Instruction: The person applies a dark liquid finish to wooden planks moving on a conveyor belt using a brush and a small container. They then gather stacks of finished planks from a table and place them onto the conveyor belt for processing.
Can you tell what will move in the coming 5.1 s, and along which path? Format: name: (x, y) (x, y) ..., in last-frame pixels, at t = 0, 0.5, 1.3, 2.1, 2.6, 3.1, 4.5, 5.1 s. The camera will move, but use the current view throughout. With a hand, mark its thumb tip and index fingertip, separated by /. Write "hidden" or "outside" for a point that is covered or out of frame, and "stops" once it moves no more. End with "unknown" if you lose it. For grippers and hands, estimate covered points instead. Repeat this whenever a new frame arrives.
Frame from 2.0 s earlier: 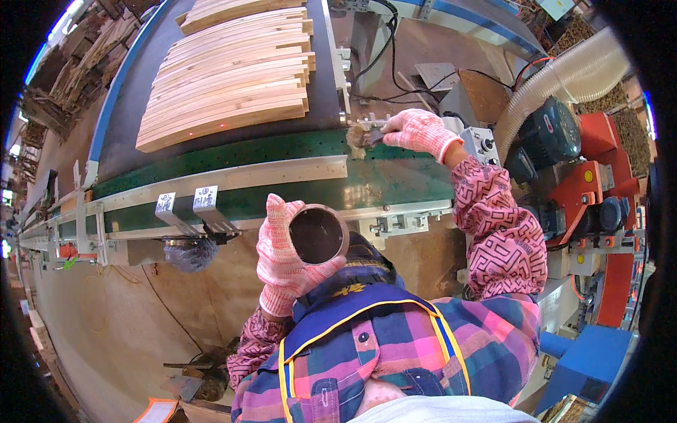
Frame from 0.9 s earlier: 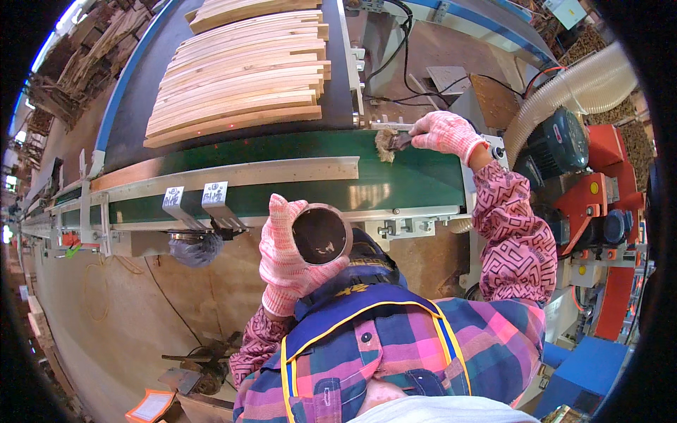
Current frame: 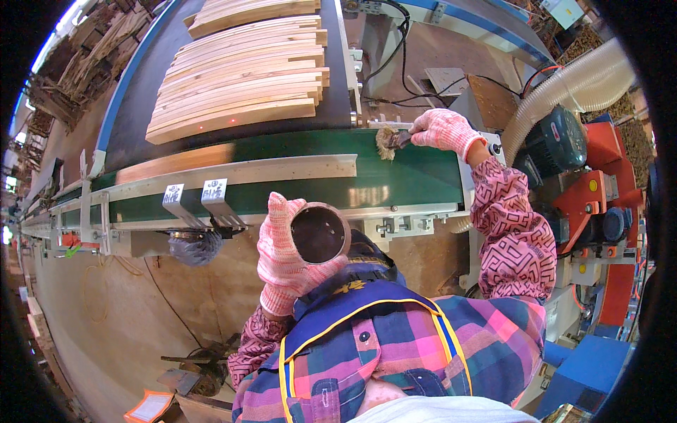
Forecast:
small round cup of dark finish: (319, 234) (319, 235) (324, 240) (325, 242) (327, 239) (320, 241) (357, 242) (360, 236)
paintbrush with dark handle: (399, 139) (402, 139) (378, 135) (379, 136) (354, 133) (425, 117) (367, 229) (375, 230)
left hand: (343, 257)/(271, 193) (343, 260)/(270, 195) (352, 266)/(272, 200) (350, 268)/(273, 201) (349, 264)/(278, 195) (344, 262)/(275, 200) (369, 262)/(331, 197) (372, 257)/(337, 187)
right hand: (416, 141)/(417, 132) (419, 140)/(420, 132) (395, 139)/(396, 133) (395, 141)/(396, 136) (371, 139)/(371, 132) (449, 126)/(448, 115) (390, 247)/(389, 234) (417, 246)/(420, 236)

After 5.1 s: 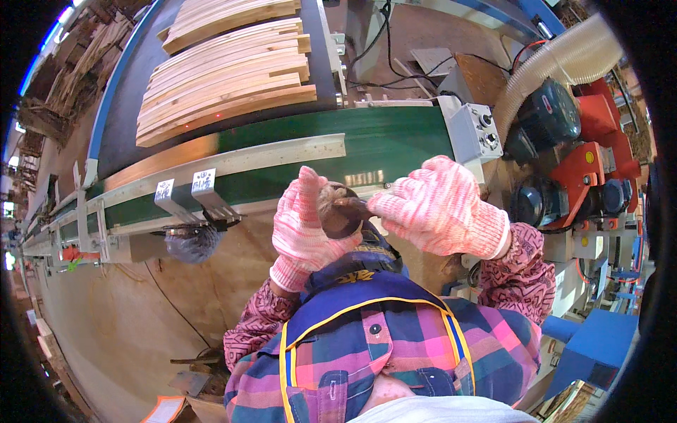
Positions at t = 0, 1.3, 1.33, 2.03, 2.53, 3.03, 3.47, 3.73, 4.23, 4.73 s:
small round cup of dark finish: (338, 214) (308, 210) (308, 210) (306, 210) (308, 209) (313, 211) (314, 214) (318, 216) (318, 220) (322, 216)
paintbrush with dark handle: (351, 205) (370, 115) (364, 114) (351, 117) (387, 112) (388, 115) (397, 114) (401, 115) (407, 117) (412, 116)
left hand: (356, 235)/(308, 165) (332, 231)/(262, 173) (331, 232)/(262, 173) (330, 234)/(259, 174) (333, 234)/(256, 172) (340, 237)/(260, 173) (339, 239)/(261, 175) (343, 241)/(264, 176) (345, 243)/(268, 179) (346, 238)/(278, 173)
right hand: (395, 219)/(397, 209) (391, 124)/(387, 113) (386, 122)/(383, 112) (374, 121)/(367, 112) (406, 115)/(402, 105) (407, 120)/(402, 109) (416, 119)/(410, 108) unknown

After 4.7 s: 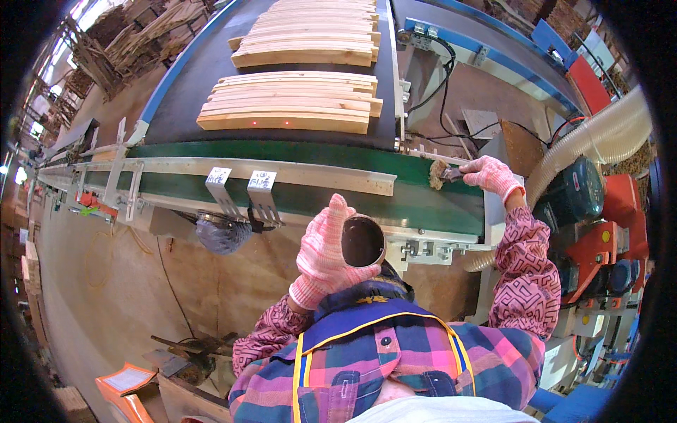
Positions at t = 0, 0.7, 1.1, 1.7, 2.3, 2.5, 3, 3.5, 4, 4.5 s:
small round cup of dark finish: (362, 241) (364, 237) (369, 232) (402, 232) (389, 221) (392, 211) (394, 198) (387, 204) (383, 237) (263, 361)
paintbrush with dark handle: (451, 173) (448, 172) (470, 170) (474, 177) (470, 167) (456, 170) (485, 159) (420, 195) (399, 233) (280, 331)
left hand: (374, 266)/(337, 195) (368, 265)/(328, 193) (369, 265)/(323, 191) (382, 268)/(333, 185) (367, 258)/(319, 178) (367, 248)/(327, 167) (376, 247)/(337, 162) (383, 240)/(353, 158) (396, 259)/(368, 184) (303, 319)/(219, 339)
right hand: (467, 181)/(464, 170) (464, 180)/(461, 168) (479, 177)/(477, 170) (482, 183)/(480, 179) (479, 175)/(477, 172) (469, 177)/(464, 170) (498, 170)/(497, 165) (460, 208)/(452, 183) (413, 238)/(399, 202) (362, 242)/(338, 220)

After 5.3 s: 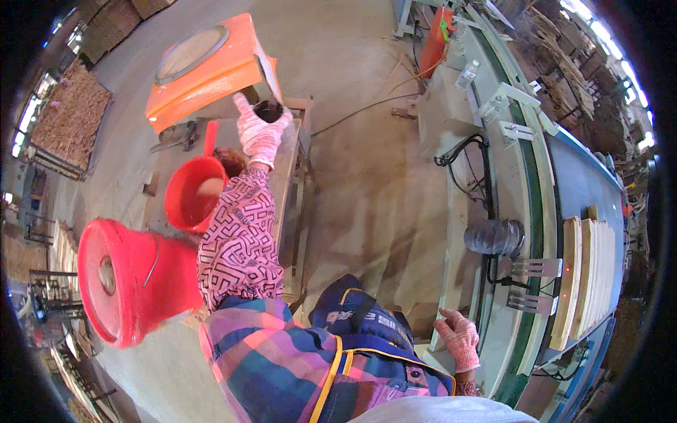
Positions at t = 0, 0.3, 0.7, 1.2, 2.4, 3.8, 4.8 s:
small round cup of dark finish: (271, 116) (264, 124) (262, 129) (309, 144) stops
paintbrush with dark handle: (261, 108) (253, 119) (250, 125) hidden hidden hidden hidden
left hand: (287, 116)/(237, 99) (278, 122)/(231, 111) (278, 128)/(230, 124) (378, 282)/(380, 261) (460, 292)/(456, 277) (445, 278)/(443, 273) (445, 279)/(439, 273)
right hand: (437, 324)/(445, 310) (433, 308)/(440, 295) (417, 297)/(421, 283) (408, 317)/(409, 306) (466, 358)/(461, 358) (473, 330)/(469, 330) (456, 354)/(452, 353)

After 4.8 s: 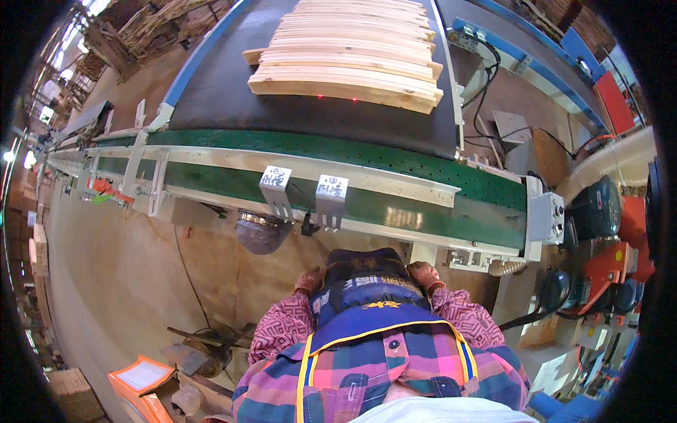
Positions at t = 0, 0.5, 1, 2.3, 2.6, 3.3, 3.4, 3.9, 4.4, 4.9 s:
left hand: (322, 270)/(319, 268) (323, 272)/(322, 269) (323, 266)/(320, 264) (330, 267)/(327, 262) (329, 267)/(325, 262) (331, 263)/(329, 262) (332, 263)/(331, 261) (330, 267)/(329, 263) stops

